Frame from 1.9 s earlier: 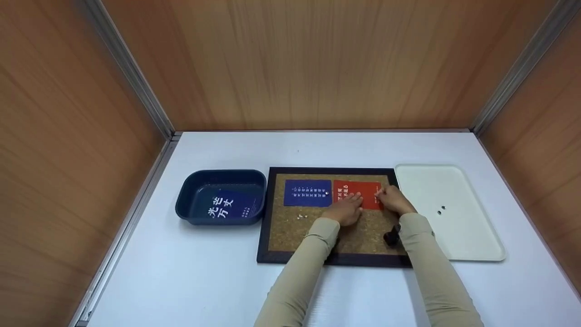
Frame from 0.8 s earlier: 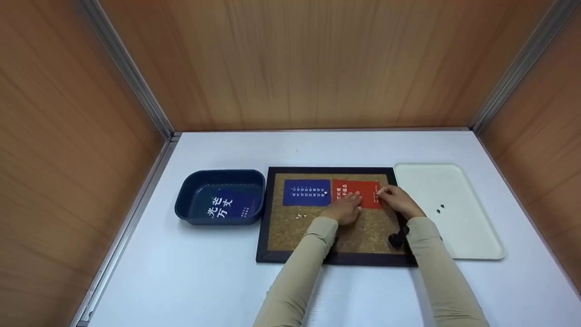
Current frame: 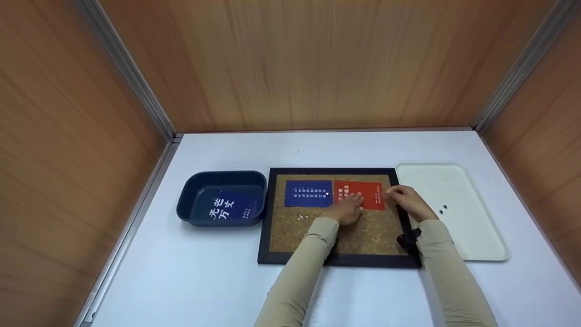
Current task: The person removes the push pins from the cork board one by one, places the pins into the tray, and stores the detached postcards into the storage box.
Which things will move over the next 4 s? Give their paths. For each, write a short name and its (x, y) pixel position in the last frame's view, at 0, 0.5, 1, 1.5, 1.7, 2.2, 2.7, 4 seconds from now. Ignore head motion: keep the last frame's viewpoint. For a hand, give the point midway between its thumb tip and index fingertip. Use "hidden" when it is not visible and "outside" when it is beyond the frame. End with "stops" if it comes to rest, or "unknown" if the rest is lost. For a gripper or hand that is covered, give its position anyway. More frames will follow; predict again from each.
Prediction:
silver push pin: (387, 192) (397, 190) (411, 190) (425, 190) (430, 191) (439, 195) (443, 200) (439, 209)
right hand: (382, 193) (393, 190) (407, 190) (422, 191) (427, 192) (436, 196) (441, 201) (441, 202)

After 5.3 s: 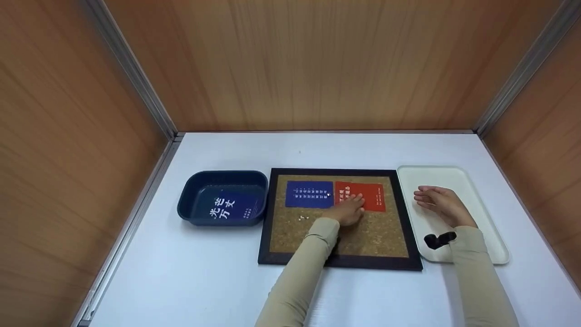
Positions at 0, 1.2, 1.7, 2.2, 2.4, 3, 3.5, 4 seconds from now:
right hand: (417, 190) (388, 190) (386, 190) (380, 190) (379, 193) (379, 198) stops

